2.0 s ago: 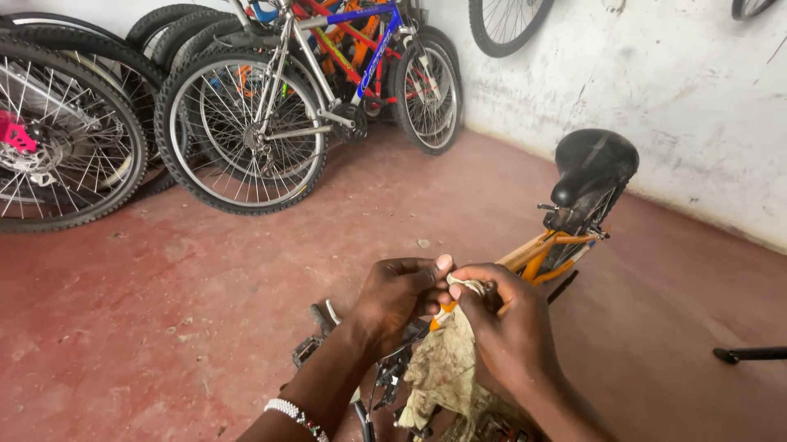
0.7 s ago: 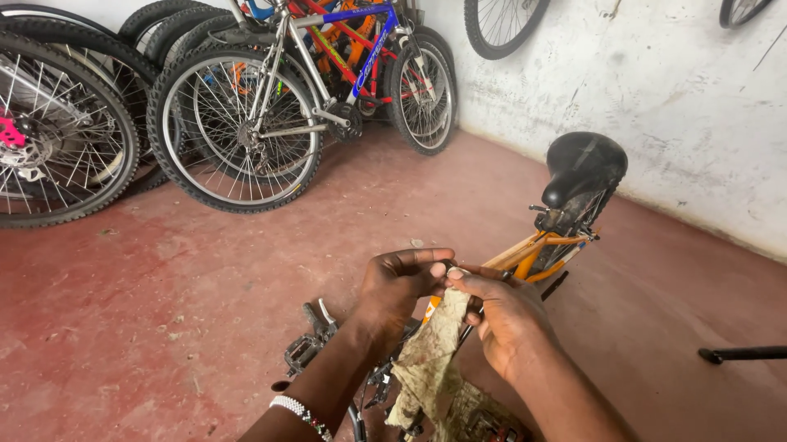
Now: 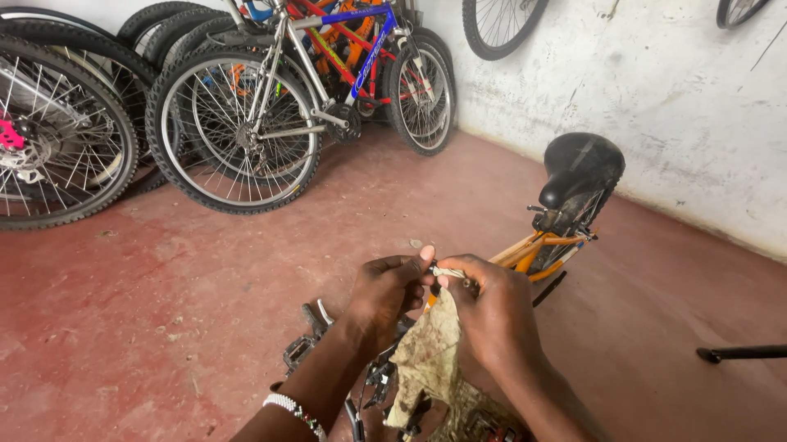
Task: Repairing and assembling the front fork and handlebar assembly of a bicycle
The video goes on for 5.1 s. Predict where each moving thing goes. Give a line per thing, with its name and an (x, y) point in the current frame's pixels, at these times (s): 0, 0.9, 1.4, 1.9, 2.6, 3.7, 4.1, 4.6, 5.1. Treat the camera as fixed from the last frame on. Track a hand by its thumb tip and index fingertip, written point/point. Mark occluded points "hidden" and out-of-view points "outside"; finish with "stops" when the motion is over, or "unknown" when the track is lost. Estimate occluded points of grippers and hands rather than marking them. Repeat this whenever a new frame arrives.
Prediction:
dirty beige rag: (427, 352) (398, 350) (405, 351) (399, 356) (423, 341) (394, 372) (438, 340) (392, 400) outside
long black stem bolt: hidden hidden hidden (439, 361) (482, 343) (478, 344) hidden hidden hidden
left hand: (426, 253)/(431, 273) (425, 258)/(442, 266) (415, 242)/(427, 263) (417, 261)/(428, 241) (423, 260)/(428, 240) (436, 281)/(436, 309) (421, 292)/(426, 275) (354, 286)/(350, 321) (318, 389)/(328, 395)
right hand: (449, 288)/(445, 266) (439, 283)/(430, 278) (429, 280)/(431, 283) (430, 282)/(423, 288) (460, 267)/(457, 274) (455, 296)/(446, 295) (434, 281)/(421, 302) (408, 378)/(419, 379) (392, 405)/(414, 414)

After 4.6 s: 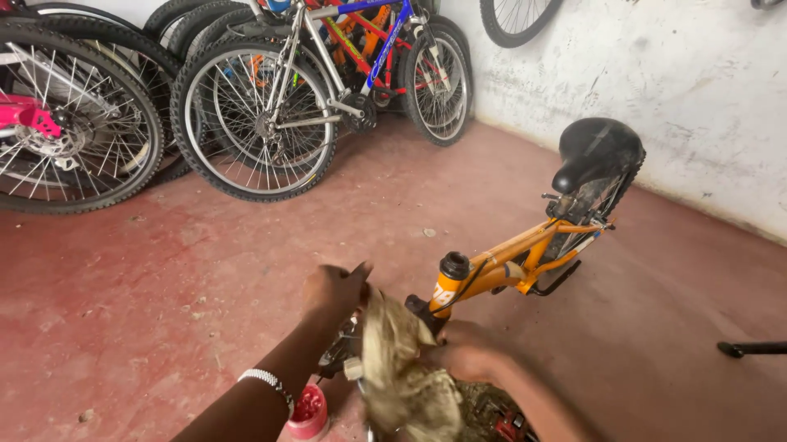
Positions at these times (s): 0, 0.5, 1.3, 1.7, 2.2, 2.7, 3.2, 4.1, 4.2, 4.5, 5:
dirty beige rag: (403, 374) (407, 439) (387, 425) (398, 388) (423, 351) (458, 349) (391, 267) (367, 350) (364, 310) (362, 346) (442, 268)
black handlebar with stem and brake levers: (357, 362) (357, 362) (333, 345) (298, 316) (162, 225) (222, 209) (239, 199) (224, 226) (222, 232) (212, 222) (194, 197)
left hand: (368, 265)/(364, 299) (334, 368)/(343, 375) (365, 380)/(361, 376) (347, 337)/(341, 328) (302, 275)/(316, 263) (292, 260)/(300, 239) (330, 262)/(316, 231) (330, 267)/(316, 269) (317, 260)/(301, 267) (304, 270)/(296, 283) (295, 254)/(284, 281)
right hand: (419, 354)/(430, 356) (404, 382)/(425, 392) (382, 387)/(397, 397) (408, 352)/(417, 353) (466, 317)/(467, 320) (475, 287)/(474, 299) (367, 275)/(376, 260) (350, 317)/(364, 317) (349, 301)/(380, 299) (360, 267)/(371, 308) (476, 234)/(452, 240)

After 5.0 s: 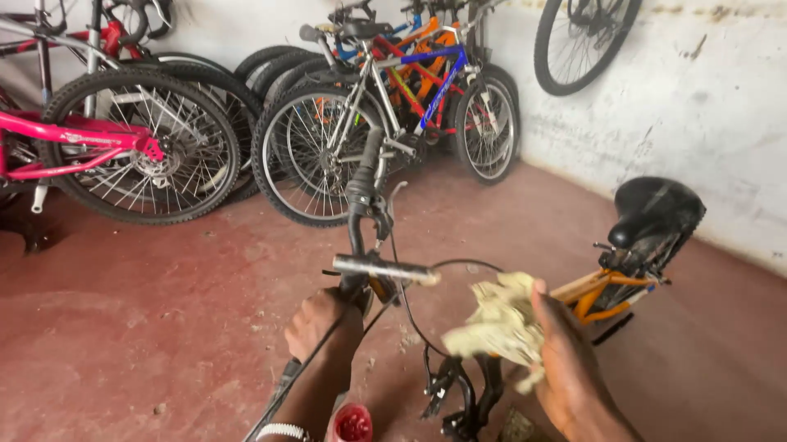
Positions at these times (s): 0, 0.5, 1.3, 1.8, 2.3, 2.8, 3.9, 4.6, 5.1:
dirty beige rag: (500, 325) (438, 350) (448, 320) (488, 396) hidden hidden hidden hidden hidden
black handlebar with stem and brake levers: (353, 280) (366, 287) (377, 287) (348, 289) (353, 280) (376, 273) (401, 276) (360, 291) (377, 290)
long black stem bolt: hidden hidden hidden hidden hidden hidden hidden (563, 374) (577, 400)
left hand: (359, 297)/(345, 320) (361, 307)/(353, 328) (368, 307)/(352, 318) (341, 304)/(326, 317) (362, 296)/(349, 315) (371, 317)/(386, 313) (378, 257)/(407, 264) (379, 264)/(366, 276) (399, 263)/(390, 281)
right hand: (537, 298)/(510, 299) (462, 306)/(444, 300) (440, 308)/(430, 285) (474, 364)/(488, 372) (414, 351)/(421, 361) (384, 381)/(396, 381) (456, 417)/(414, 380) (569, 281)/(567, 317) (528, 314)/(523, 298)

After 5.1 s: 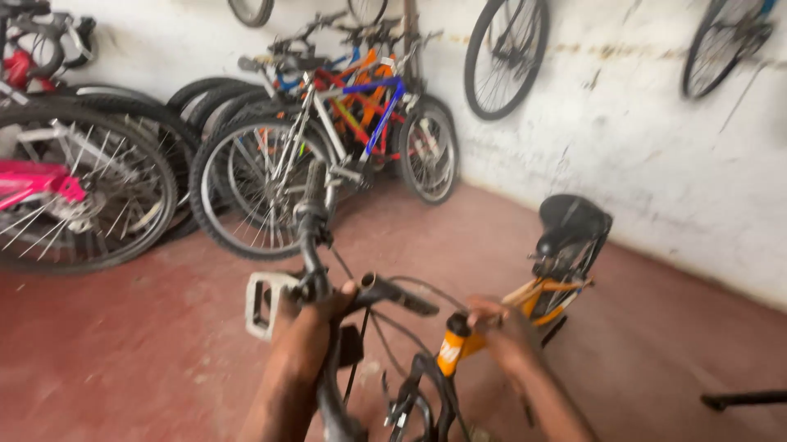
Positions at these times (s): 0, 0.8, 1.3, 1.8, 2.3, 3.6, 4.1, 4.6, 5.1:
black handlebar with stem and brake levers: (326, 313) (409, 310) (437, 287) (448, 287) (455, 283) (440, 309) (445, 307) (439, 329) (439, 329)
long black stem bolt: (524, 395) (521, 392) (518, 390) hidden hidden (488, 382) (527, 422) (592, 335) (499, 276)
left hand: (346, 286)/(338, 303) (422, 289)/(370, 287) (444, 290)/(399, 272) (483, 303)/(407, 271) (490, 310)/(421, 280) (485, 335)/(480, 314) (471, 334)/(476, 310) (427, 285)/(444, 273) (497, 299)/(500, 293)
right hand: (475, 321)/(470, 307) (463, 328)/(460, 313) (455, 344)/(455, 314) (447, 350)/(462, 337) (470, 414)/(478, 396) (460, 331)/(462, 312) (527, 352)/(523, 372) (626, 275)/(606, 290) (498, 238)/(486, 245)

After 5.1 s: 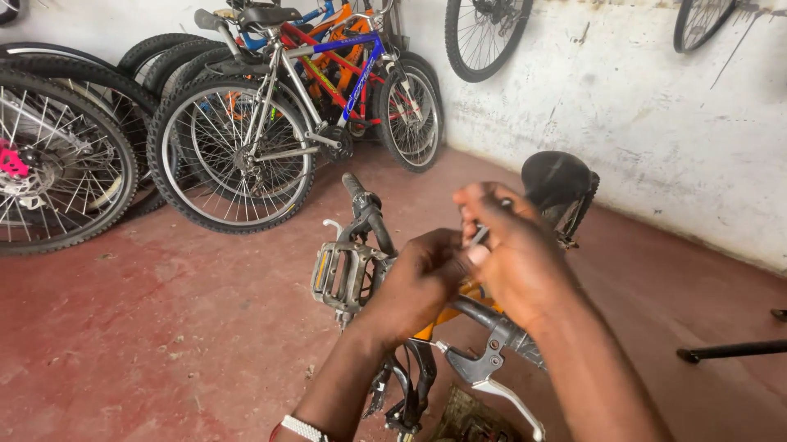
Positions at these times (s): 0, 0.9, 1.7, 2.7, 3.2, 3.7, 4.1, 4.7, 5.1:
long black stem bolt: (482, 231) (379, 208) (488, 212) (470, 231) (463, 251) hidden hidden hidden hidden
left hand: (479, 256)/(484, 251) (387, 208)/(394, 184) (432, 240)/(447, 231) (436, 256)/(449, 252) (431, 253)/(443, 244) (428, 254)/(447, 242) (426, 262)/(452, 249) (428, 270)/(441, 248) (432, 263)/(450, 251)
right hand: (480, 190)/(469, 199) (405, 281)/(404, 283) (465, 225)/(465, 237) (456, 237)/(453, 245) (463, 235)/(457, 231) (460, 261)/(450, 252) (455, 258)/(453, 255) (454, 261)/(460, 264) (456, 252)/(457, 246)

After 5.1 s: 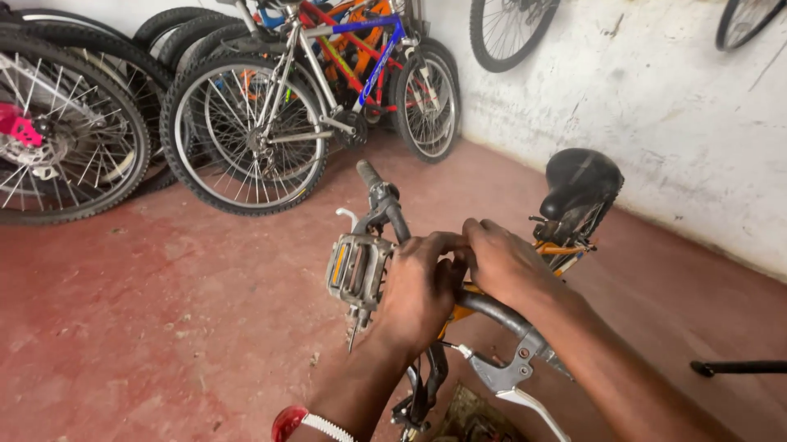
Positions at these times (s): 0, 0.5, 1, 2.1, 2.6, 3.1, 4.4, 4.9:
long black stem bolt: hidden hidden hidden hidden (467, 251) hidden (437, 191) (296, 412)
left hand: (447, 265)/(467, 254) (452, 270)/(466, 263) (453, 270)/(463, 265) (453, 276)/(465, 272) (453, 271)/(469, 260) (423, 265)/(440, 243) (298, 247)/(312, 246) (273, 412)/(268, 423)
right hand: (470, 255)/(471, 248) (472, 251)/(479, 266) (466, 244)/(469, 262) (477, 261)/(473, 269) (478, 245)/(476, 247) (452, 258)/(466, 248) (458, 156)/(454, 150) (306, 402)/(302, 394)

